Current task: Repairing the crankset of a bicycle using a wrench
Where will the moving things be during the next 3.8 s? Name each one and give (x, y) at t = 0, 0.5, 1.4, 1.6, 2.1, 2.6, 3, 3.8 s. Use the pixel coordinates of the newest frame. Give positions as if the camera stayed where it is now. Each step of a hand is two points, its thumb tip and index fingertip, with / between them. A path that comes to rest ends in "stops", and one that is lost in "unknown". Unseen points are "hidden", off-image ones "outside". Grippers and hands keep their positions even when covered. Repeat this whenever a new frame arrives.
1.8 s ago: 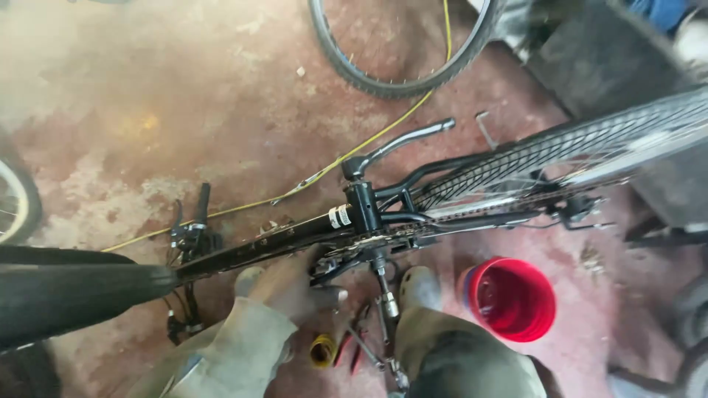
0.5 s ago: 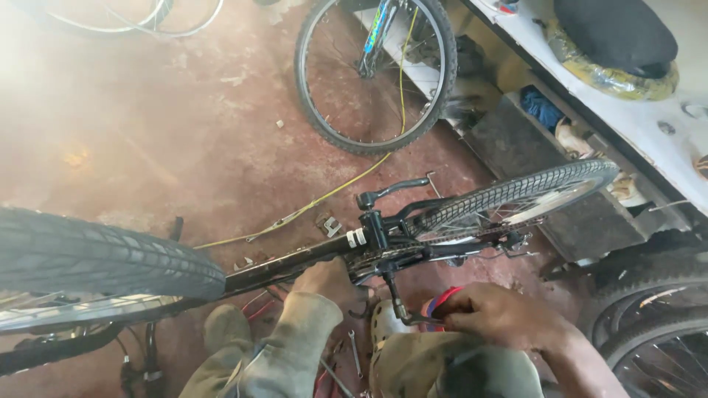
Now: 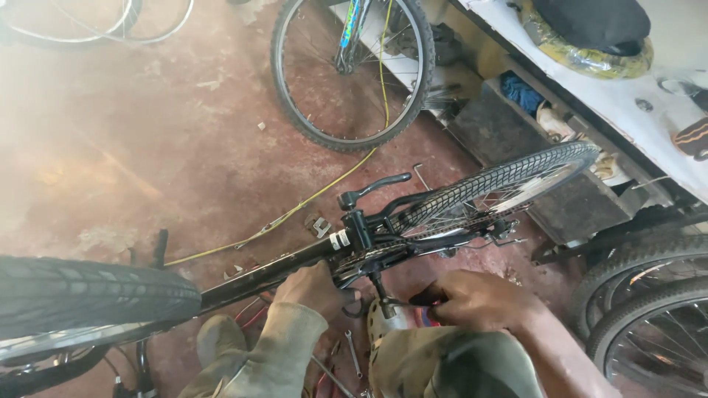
silver open-ended wrench: (415, 305) (399, 305) (350, 327) (371, 342) (421, 307) (390, 310) (381, 308) (429, 279)
left hand: (360, 297)/(338, 287) (363, 301)/(341, 287) (358, 296)/(346, 274) (355, 302)/(345, 268) (373, 295)/(363, 250) (338, 232)/(342, 234) (315, 231)/(322, 242) (342, 232)/(339, 239)
right hand: (441, 315)/(429, 319) (405, 301)/(386, 304) (353, 311)/(351, 303) (373, 314)/(368, 328) (405, 296)/(400, 317) (381, 297)/(367, 309) (373, 301)/(369, 306) (414, 295)/(416, 292)

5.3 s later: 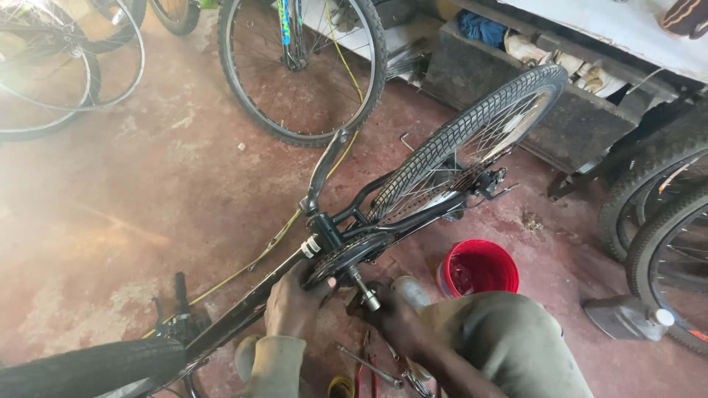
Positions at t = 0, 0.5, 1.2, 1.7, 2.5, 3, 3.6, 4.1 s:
silver open-ended wrench: (371, 305) (350, 342) (457, 276) (415, 272) (376, 311) (373, 337) (402, 275) (366, 319)
left hand: (332, 280)/(325, 265) (335, 279)/(324, 271) (330, 279)/(313, 285) (345, 303)/(333, 302) (378, 292)/(369, 293) (359, 292)/(360, 287) (376, 287)/(376, 297) (372, 298)/(360, 289)
right hand: (357, 316)/(353, 313) (340, 338)/(340, 319) (431, 262)/(414, 285) (418, 248)/(402, 272) (367, 296)/(368, 309) (362, 361)/(388, 316) (428, 235)/(431, 240) (353, 324)/(341, 334)

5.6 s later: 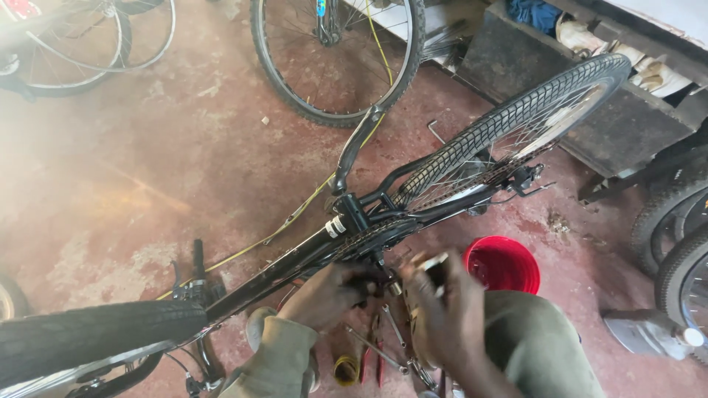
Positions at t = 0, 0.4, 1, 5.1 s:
silver open-ended wrench: (423, 266) (380, 281) (426, 242) hidden
left hand: (370, 291)/(393, 283) (385, 290)/(398, 275) (390, 294)/(399, 268) unknown
right hand: (396, 277)/(397, 279) (391, 284)/(389, 283) (427, 292)/(454, 253) (345, 321)/(350, 310)

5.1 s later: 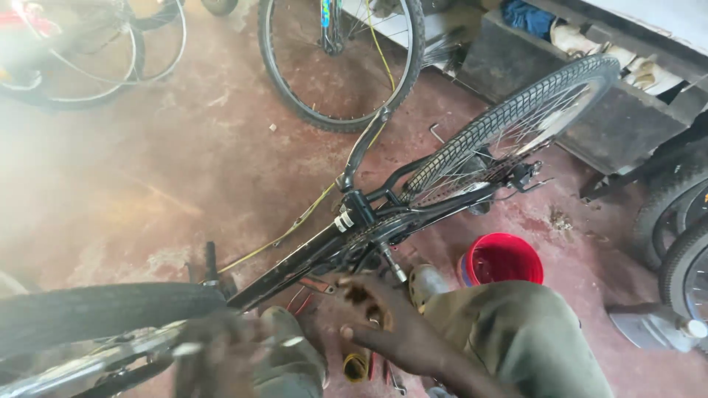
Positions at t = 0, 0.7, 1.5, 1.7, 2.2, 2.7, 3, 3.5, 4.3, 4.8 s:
silver open-ended wrench: hidden (454, 241) (424, 265) (458, 262) (445, 257) (381, 282) (360, 309) (380, 274) (421, 260) (379, 290)
right hand: (353, 308)/(358, 299) (460, 242)/(458, 238) (432, 270)/(432, 263) (426, 269)/(416, 262) (410, 274)/(409, 267) (363, 296)/(368, 290) (363, 294)/(364, 287) (377, 298)/(389, 263) (423, 246)/(416, 256) (351, 316)/(348, 322)

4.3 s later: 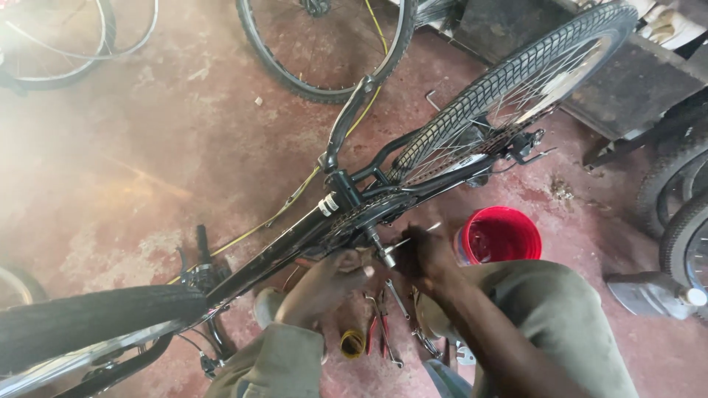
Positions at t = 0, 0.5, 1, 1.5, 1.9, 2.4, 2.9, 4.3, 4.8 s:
silver open-ended wrench: (412, 237) (366, 271) (365, 294) (429, 213) (393, 257) (361, 308) (423, 239) (424, 248) (439, 237)
left hand: (379, 277)/(376, 267) (379, 273)/(373, 270) (371, 276)/(382, 274) (396, 272)/(386, 256) (388, 247)/(385, 252) (356, 281)/(373, 266) (316, 233)/(312, 219) (340, 254)/(335, 251) (395, 263)/(380, 252)
right hand: (413, 222)/(407, 233) (337, 299)/(334, 305) (351, 325)/(365, 272) (420, 210)/(415, 215) (395, 247)/(388, 261) (331, 337)/(335, 302) (428, 228)/(424, 243) (423, 262)/(430, 241) (451, 211)/(452, 228)

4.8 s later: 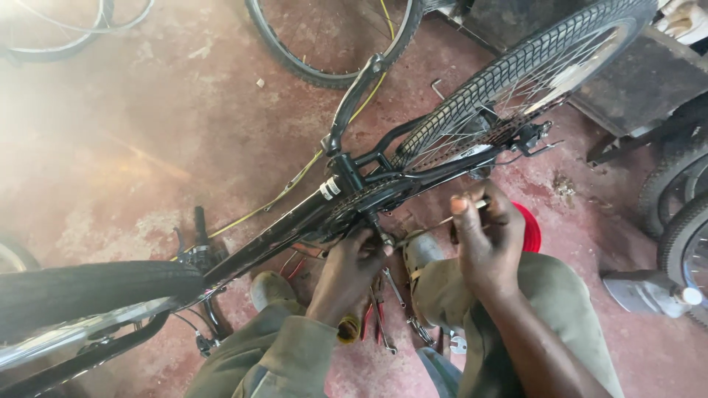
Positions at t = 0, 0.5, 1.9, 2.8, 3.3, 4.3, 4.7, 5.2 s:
silver open-ended wrench: (440, 223) (433, 210) (431, 215) (414, 221) (420, 206) (345, 266) (405, 238) (417, 219)
metal crank puller: (385, 237) (388, 237) (376, 231) (367, 232) (379, 233) (380, 235) (367, 237) (395, 226)
left hand: (394, 249)/(378, 238) (382, 238)/(382, 233) (344, 218)/(338, 199) (346, 248)/(329, 218) (360, 247)/(334, 237) (347, 241)/(338, 231) stops
right hand: (454, 197)/(454, 215) (466, 181)/(456, 196) (423, 259)/(421, 235) (418, 222)/(416, 232) (433, 175)/(421, 200) (363, 247)/(352, 257) (432, 240)/(422, 217) (404, 228)/(426, 208)

